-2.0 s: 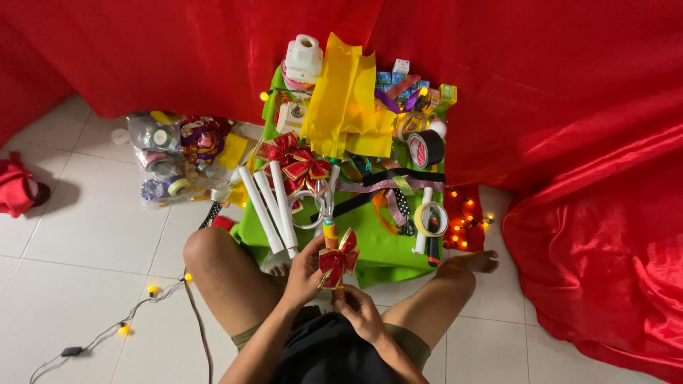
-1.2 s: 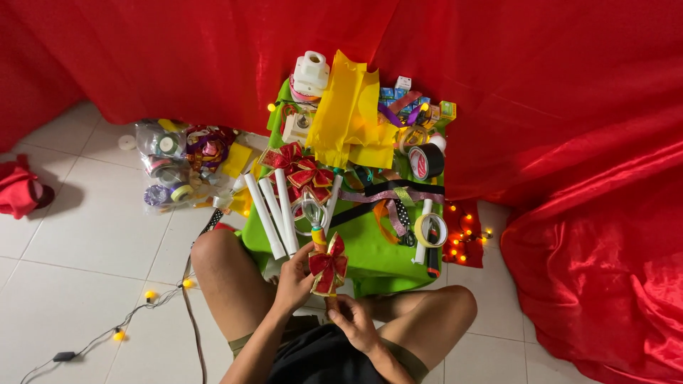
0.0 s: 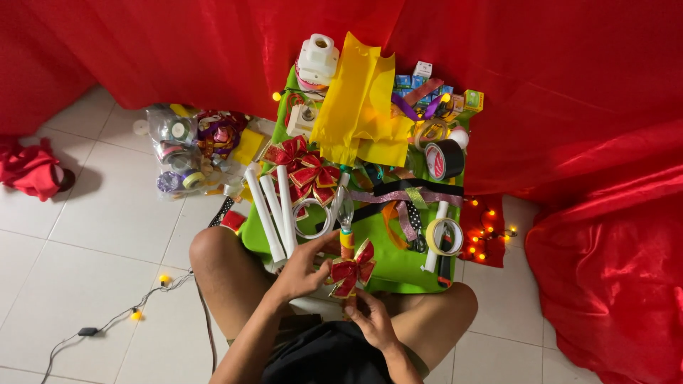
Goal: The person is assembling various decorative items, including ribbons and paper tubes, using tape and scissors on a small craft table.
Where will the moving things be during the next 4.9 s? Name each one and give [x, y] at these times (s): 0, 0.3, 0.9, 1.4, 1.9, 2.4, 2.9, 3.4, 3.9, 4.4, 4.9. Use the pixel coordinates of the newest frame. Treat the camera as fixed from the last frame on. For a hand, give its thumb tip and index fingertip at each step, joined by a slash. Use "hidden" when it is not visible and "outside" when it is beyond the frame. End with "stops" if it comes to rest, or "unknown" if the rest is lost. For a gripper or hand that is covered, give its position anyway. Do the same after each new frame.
yellow candle decoration with bulb and red bow: [349, 263] [336, 266] [337, 270] [352, 261] [396, 238] [373, 241] [362, 245] [361, 247] [360, 246] [359, 245] [374, 234]
left hand: [323, 266]/[341, 232] [319, 232]/[314, 205] [316, 228]/[318, 209] [313, 228]/[329, 215] [351, 261]/[355, 258] [360, 277]/[362, 256] [359, 283]/[359, 261] [359, 288]/[358, 270] [359, 287]/[354, 272] [358, 284]/[355, 262] [368, 272]/[368, 248]
right hand: [346, 310]/[343, 291] [342, 314]/[337, 300] [345, 316]/[336, 304] [351, 310]/[344, 304] [380, 288]/[376, 274] [361, 293]/[356, 283] [356, 298]/[356, 286] [355, 302]/[356, 290] [356, 302]/[358, 289] [362, 295]/[363, 277] [371, 282]/[370, 257]

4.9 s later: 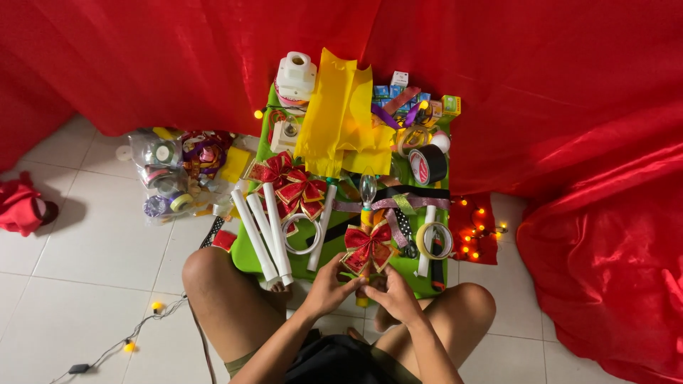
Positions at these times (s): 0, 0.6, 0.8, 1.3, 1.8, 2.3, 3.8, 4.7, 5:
yellow candle decoration with bulb and red bow: [367, 243] [426, 217] [433, 218] [433, 222] [444, 224] [442, 229] [406, 145] [392, 132] [393, 135]
small rectangular yellow sheet: [365, 149] [365, 149] [365, 149] [365, 149] [375, 150] [373, 155] [248, 343] [250, 322] [250, 322]
left hand: [363, 282]/[361, 258] [360, 265]/[364, 251] [376, 244]/[377, 226] [365, 186]/[363, 175] [369, 157]/[370, 142] [370, 170]/[367, 162] [178, 345]/[188, 333] [195, 323]/[212, 315] [195, 322]/[214, 315]
right hand: [367, 291]/[365, 266] [406, 262]/[408, 239] [409, 261]/[411, 240] [412, 266]/[414, 246] [420, 268]/[423, 247] [418, 273]/[420, 250] [387, 183]/[391, 172] [381, 168]/[389, 163] [379, 170]/[389, 165]

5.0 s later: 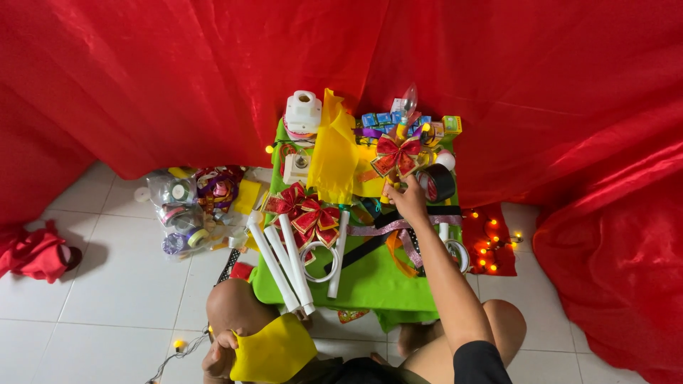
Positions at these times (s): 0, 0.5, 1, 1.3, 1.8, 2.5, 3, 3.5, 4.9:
yellow candle decoration with bulb and red bow: [397, 154] [390, 161] [384, 159] [384, 158] [380, 152] [383, 151] stops
small rectangular yellow sheet: [272, 350] [271, 348] [272, 348] [272, 348] [272, 350] [273, 348] [274, 346] [312, 350] [420, 288]
left hand: [217, 353]/[234, 345] [217, 351]/[234, 344] [217, 351]/[234, 343] [216, 350]/[233, 344] [215, 352]/[233, 346] [217, 351]/[235, 344] [220, 346]/[237, 340] [273, 360]/[294, 348] [381, 349]/[379, 341]
right hand: [386, 188]/[395, 182] [385, 193]/[395, 186] [379, 192]/[388, 184] [376, 190]/[387, 183] [376, 187]/[387, 182] [376, 185]/[389, 180] [385, 192]/[403, 168] [370, 318]/[365, 312] [462, 281]/[447, 261]

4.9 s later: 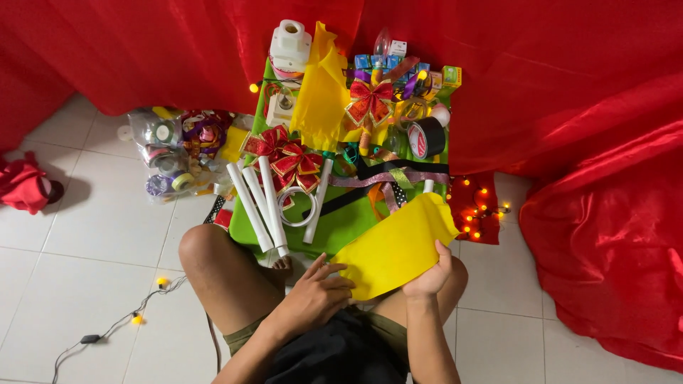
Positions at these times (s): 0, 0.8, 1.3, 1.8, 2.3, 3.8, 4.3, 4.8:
small rectangular yellow sheet: [395, 247] [318, 268] [293, 274] [329, 286] [374, 257] [369, 252] [369, 237] [369, 237]
white paper tube: [250, 208] [250, 208] [250, 208] [250, 208] [250, 208] [228, 209] [235, 210] [242, 206]
left hand: [349, 302]/[348, 295] [297, 241]/[340, 227] [284, 244]/[310, 217] [328, 254]/[329, 229] [323, 267]/[325, 252] [278, 230]/[252, 219] [247, 233]/[250, 223] [246, 235]/[253, 232]
right hand: [438, 244]/[426, 224] [288, 346]/[288, 279] [306, 321]/[297, 293] [349, 297]/[341, 282] [403, 264]/[399, 254] [393, 267]/[393, 259] [380, 271]/[377, 264] [383, 257]/[376, 270]

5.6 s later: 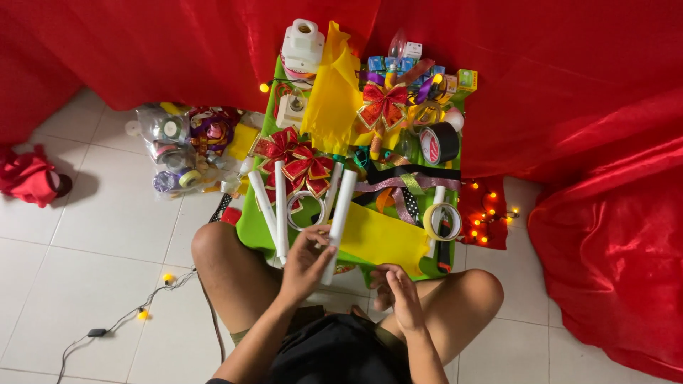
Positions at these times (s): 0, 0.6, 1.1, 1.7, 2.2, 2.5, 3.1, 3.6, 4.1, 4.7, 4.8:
white paper tube: [338, 224] [244, 220] [263, 217] stops
red bow with gold trim: [307, 166] [307, 166] [307, 166] [307, 166] [307, 166] [307, 166] [302, 166] [295, 143] [291, 154] [297, 146] [297, 146]
left hand: [334, 252]/[325, 246] [266, 223]/[248, 217] [281, 230]/[258, 216] [280, 226]/[261, 221] [281, 223]/[263, 220] stops
right hand: [391, 273]/[377, 269] [379, 274]/[369, 273] [374, 279]/[365, 277] [371, 278]/[362, 276] [358, 273]/[353, 268] [337, 211]/[335, 194] [324, 164]/[305, 158] [320, 154]/[310, 135] [310, 179]/[289, 151] [293, 194]/[299, 187] [295, 192]/[300, 187]

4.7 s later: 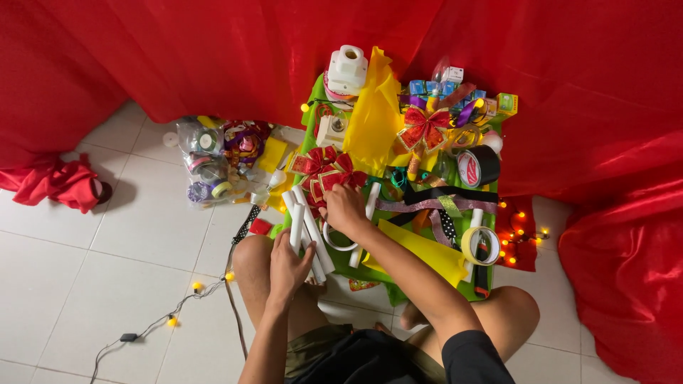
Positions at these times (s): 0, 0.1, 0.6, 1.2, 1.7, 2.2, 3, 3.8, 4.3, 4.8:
white paper tube: [296, 235] [296, 234] [297, 235] [295, 234] [295, 234] [294, 234] [294, 235] [290, 241] [339, 256] [341, 238]
red bow with gold trim: [320, 199] [320, 199] [321, 199] [319, 193] [320, 186] [318, 188] [342, 175] stops
left hand: [315, 245]/[298, 239] [315, 246]/[298, 238] [317, 243]/[297, 241] [316, 243]/[296, 243] [315, 244]/[296, 244] [313, 244]/[295, 241] [316, 244]/[299, 240] [315, 247]/[302, 229] [344, 250]/[345, 245] [340, 249]/[343, 238]
right hand: [322, 210]/[328, 204] [325, 209]/[329, 204] [322, 210]/[331, 201] [325, 202]/[330, 192] [328, 196]/[335, 189] [327, 194]/[326, 188] [375, 209]/[373, 200] [440, 288]/[437, 282] [380, 313]/[376, 303] [382, 311]/[378, 305]

